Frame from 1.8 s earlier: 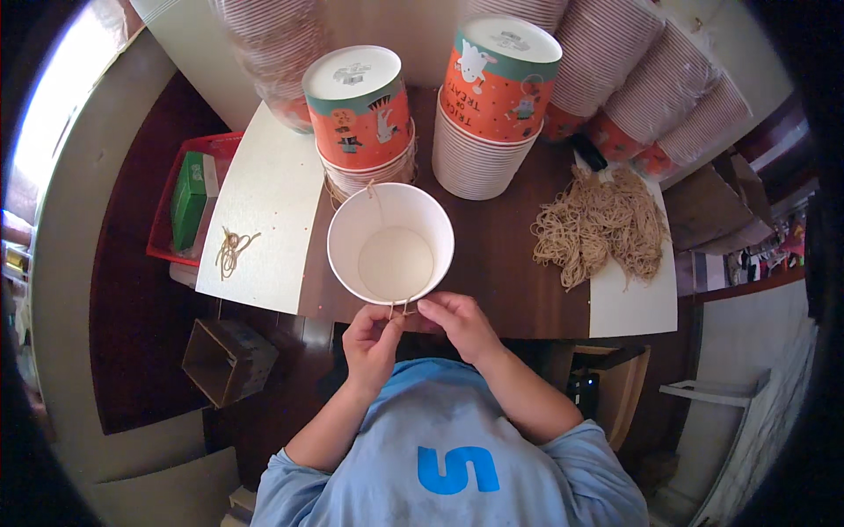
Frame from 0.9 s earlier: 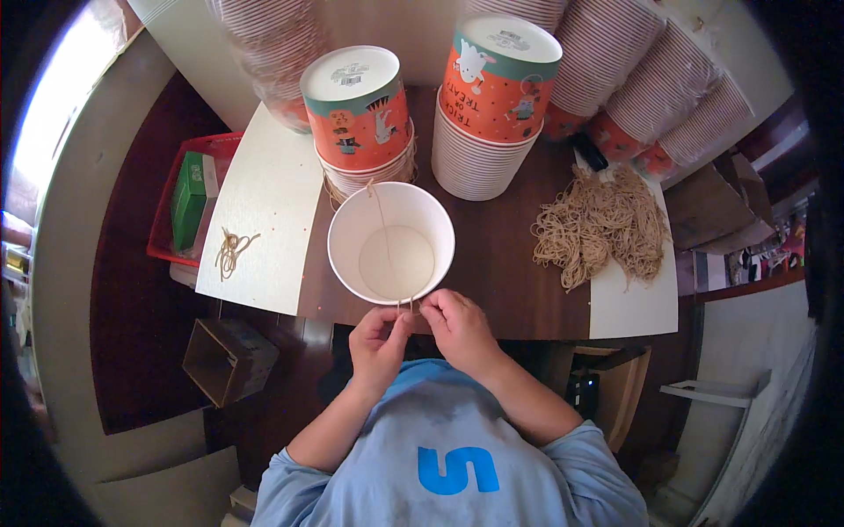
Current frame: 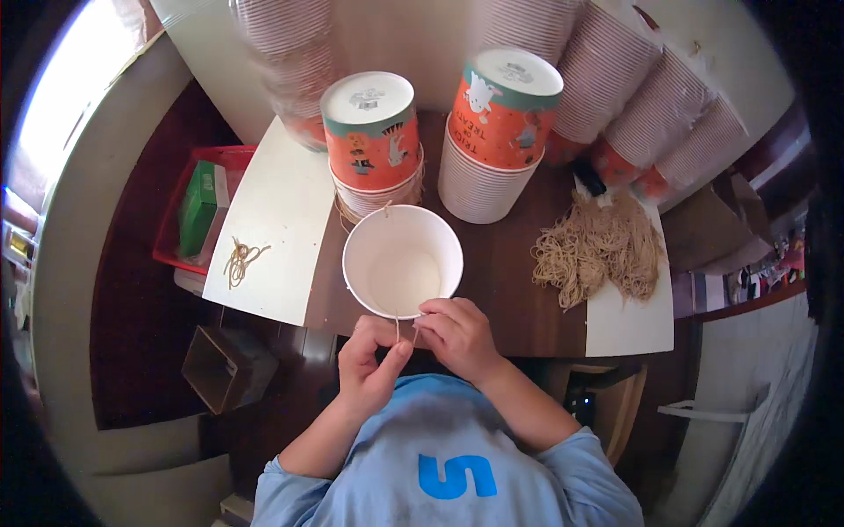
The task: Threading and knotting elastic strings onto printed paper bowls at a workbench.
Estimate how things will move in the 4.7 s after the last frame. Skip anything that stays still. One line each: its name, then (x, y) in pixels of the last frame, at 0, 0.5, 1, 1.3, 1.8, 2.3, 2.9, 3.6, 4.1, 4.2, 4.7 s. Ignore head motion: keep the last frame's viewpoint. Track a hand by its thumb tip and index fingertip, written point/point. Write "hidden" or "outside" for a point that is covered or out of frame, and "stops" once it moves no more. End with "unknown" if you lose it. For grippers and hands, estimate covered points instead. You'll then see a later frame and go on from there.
orange printed paper bowl: (402, 262) (386, 274) (341, 263) (294, 149) (373, 127) stops
orange printed paper bowl: (504, 108) (504, 108) (504, 108) (504, 108) (504, 108) (505, 102) (547, 193) (439, 286) (447, 286) stops
tan elastic string: hidden hidden hidden hidden hidden hidden hidden hidden hidden (576, 220) (544, 289)
left hand: (407, 342)/(401, 343) (401, 340)/(395, 340) (296, 319)/(293, 269) (321, 234)/(227, 169) (381, 170)/(320, 125) (426, 304)/(412, 267) (415, 298)/(403, 272) (395, 304)/(389, 266) (389, 319)/(366, 279) (377, 316)/(364, 283) (495, 333)/(482, 266)
right hand: (421, 329)/(423, 321) (438, 301)/(438, 247) (440, 250)/(424, 229) (435, 202)/(407, 134) (419, 170)/(417, 141) (516, 106)/(531, 86) (630, 207)/(615, 176) (554, 263)/(555, 264) (562, 234)/(564, 232) (584, 206)/(581, 214) (590, 249)/(579, 262)

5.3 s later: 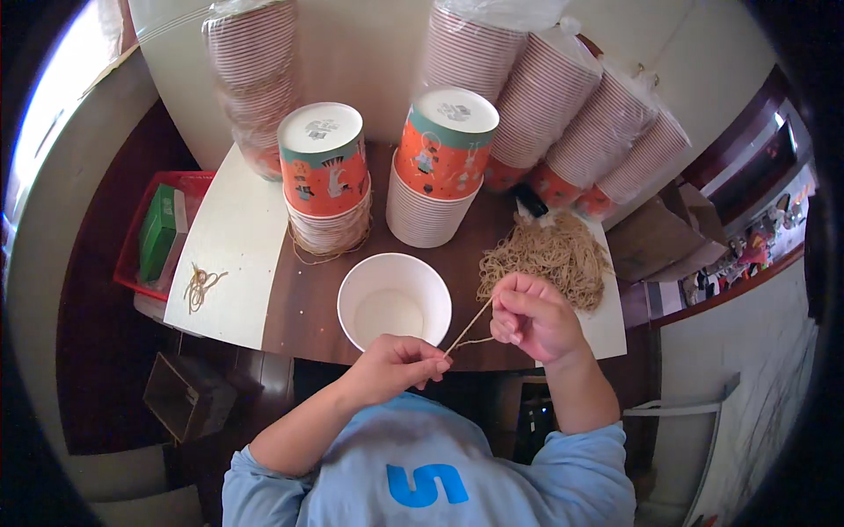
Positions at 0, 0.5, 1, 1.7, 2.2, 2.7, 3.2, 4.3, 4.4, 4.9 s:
orange printed paper bowl: (393, 304) (393, 304) (393, 304) (393, 304) (393, 304) (393, 304) (395, 311) (396, 310) (397, 310) (413, 289)
tan elastic string: (468, 327) (425, 368) (415, 366) (413, 379) (428, 356) (435, 358) (435, 361) (435, 360) (435, 361) (365, 299)
left hand: (446, 365)/(452, 361) (420, 370)/(421, 372) (408, 363)/(417, 373) (407, 393)/(409, 392) (402, 402)/(402, 402) (326, 293)/(328, 287) (343, 283)/(349, 277) (343, 287)/(351, 279) (344, 288)/(352, 280) (358, 303)/(353, 304)
right hand: (506, 293)/(502, 303) (428, 385)/(405, 338) (426, 370)/(426, 361) (424, 381)/(423, 377) (430, 327)/(431, 323) (371, 290)/(373, 291) (364, 285)/(367, 285) (363, 285)/(365, 286) (362, 284)/(363, 285) (372, 302)/(372, 297)

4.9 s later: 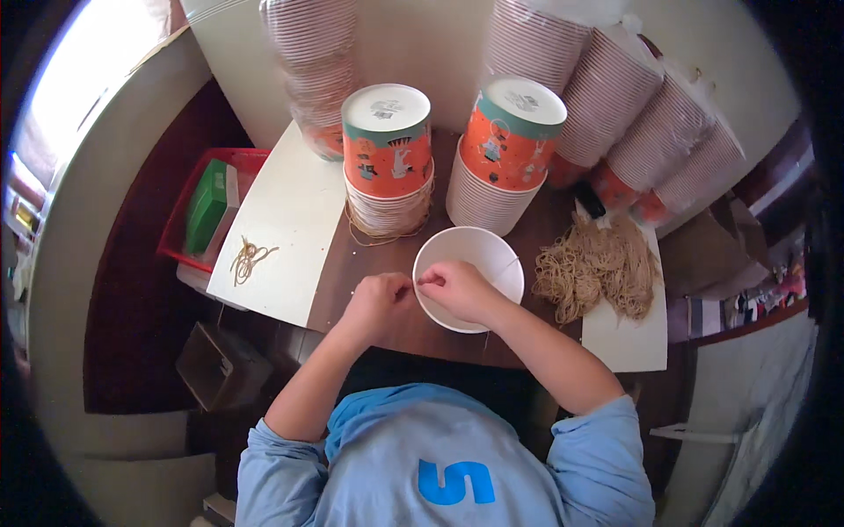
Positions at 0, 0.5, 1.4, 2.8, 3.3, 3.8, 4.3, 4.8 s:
orange printed paper bowl: (468, 278) (479, 282) (472, 267) (403, 261) (400, 261) stops
tan elastic string: (417, 285) (450, 329) (434, 318) (406, 317) (396, 329) (400, 320) (411, 327) (411, 325)
left hand: (410, 289)/(404, 289) (420, 335)/(427, 340) (424, 346)/(423, 342) (412, 321)/(413, 328) (409, 331)/(403, 323) stops
right hand: (424, 289)/(424, 284) (478, 361)/(474, 354) (430, 332)/(430, 334) (423, 321)/(412, 314) (416, 332)/(408, 315) (411, 326)/(411, 320) (425, 333)/(429, 329) (428, 330)/(432, 324)

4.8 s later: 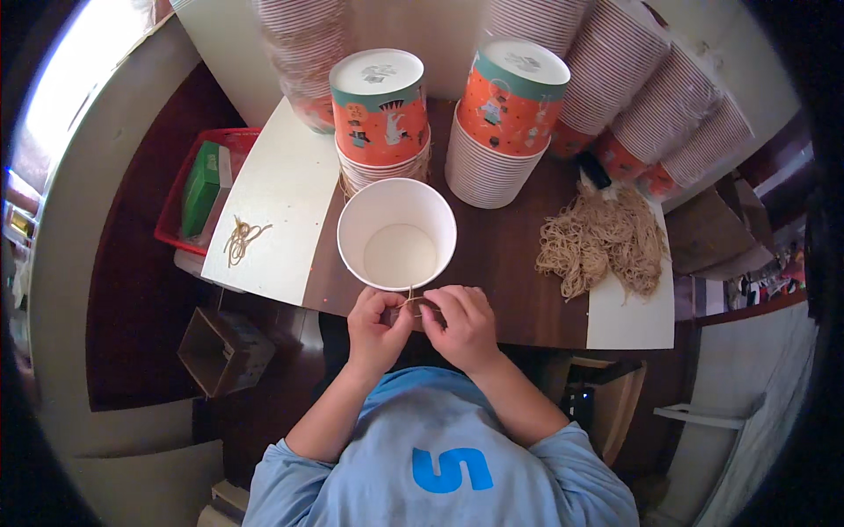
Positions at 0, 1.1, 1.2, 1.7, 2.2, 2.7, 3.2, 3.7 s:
right hand: (430, 305)/(435, 298) (426, 296)/(430, 287) (424, 293)/(427, 284) (429, 294)/(430, 289) (409, 301)/(404, 301) (419, 296)/(409, 296) (415, 301)/(407, 302) (419, 298)/(407, 294)

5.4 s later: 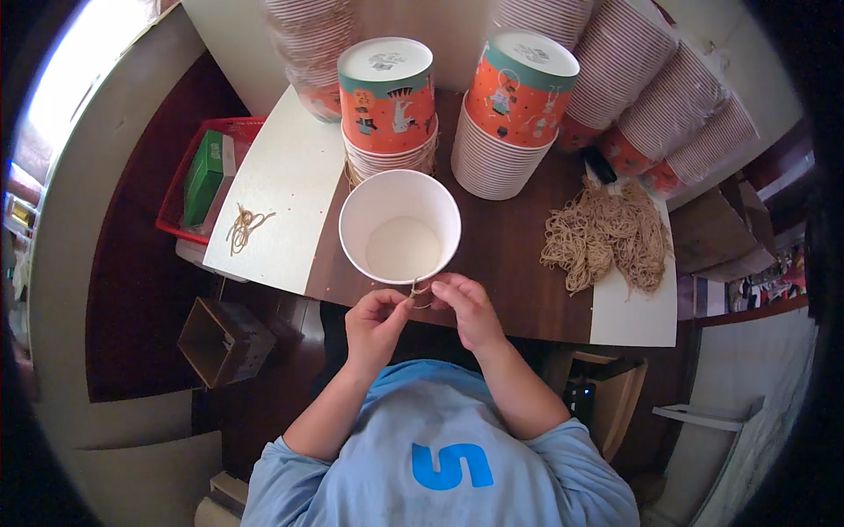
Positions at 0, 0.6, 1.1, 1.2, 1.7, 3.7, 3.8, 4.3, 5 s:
tan elastic string: (417, 292) (411, 291) (413, 291) (413, 291) (420, 290) (415, 293) (415, 293) (413, 291) (403, 311)
left hand: (407, 301)/(404, 299) (407, 301)/(404, 296) (404, 299)/(404, 294) (403, 299)/(403, 294) (420, 304)/(416, 285) (404, 298)/(403, 295) (404, 298)/(403, 295) (398, 295)/(398, 296) (396, 329)/(404, 325)
right hand: (434, 284)/(424, 284) (419, 283)/(414, 287) (419, 287)/(412, 289) (420, 286)/(414, 289) (425, 289)/(421, 295) (427, 285)/(423, 289) (426, 285)/(422, 289) (432, 278)/(427, 281) (420, 315)/(415, 295)

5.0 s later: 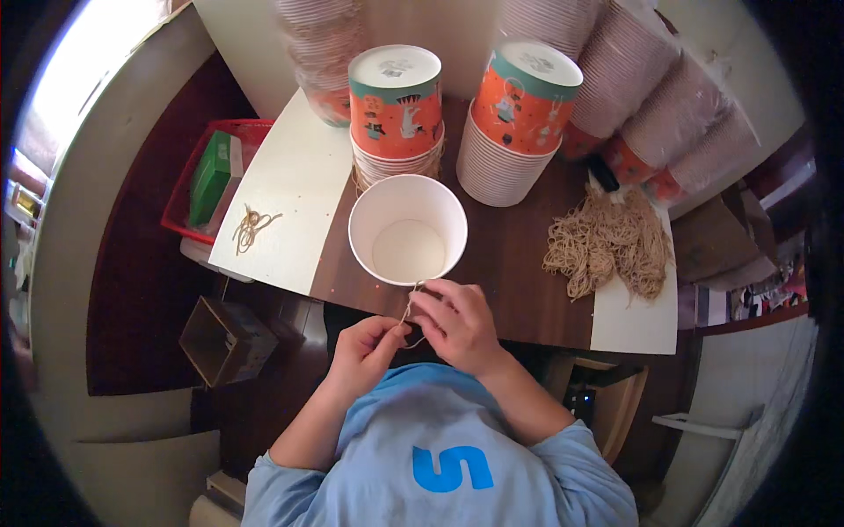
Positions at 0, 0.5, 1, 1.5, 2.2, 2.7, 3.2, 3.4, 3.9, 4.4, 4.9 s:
orange printed paper bowl: (407, 231) (405, 243) (478, 270) (490, 258) (490, 258) (490, 258) (490, 258) (490, 258) (492, 267) (467, 283) (455, 295)
tan elastic string: (407, 314) (420, 322) (402, 318) (452, 273) (471, 303) (459, 318) (526, 299) (527, 300) (522, 299) (483, 312) (474, 325)
left hand: (400, 331)/(408, 327) (409, 353)/(417, 354) (275, 328)/(277, 331) (461, 274)/(464, 291) (462, 319)/(467, 321) (451, 327)/(448, 318) (439, 339)/(444, 326) (439, 332)/(438, 328) (437, 248)/(432, 229) (424, 254)/(430, 239) (419, 259)/(428, 247)
right hand: (424, 317)/(420, 298) (437, 307)/(437, 299) (538, 305)/(531, 299) (440, 311)/(433, 237) (478, 287)/(474, 283) (473, 306)/(470, 272) (456, 336)/(449, 311) (458, 333)/(455, 322) (518, 235)/(520, 235) (513, 260)/(516, 260) (505, 273)/(508, 272)

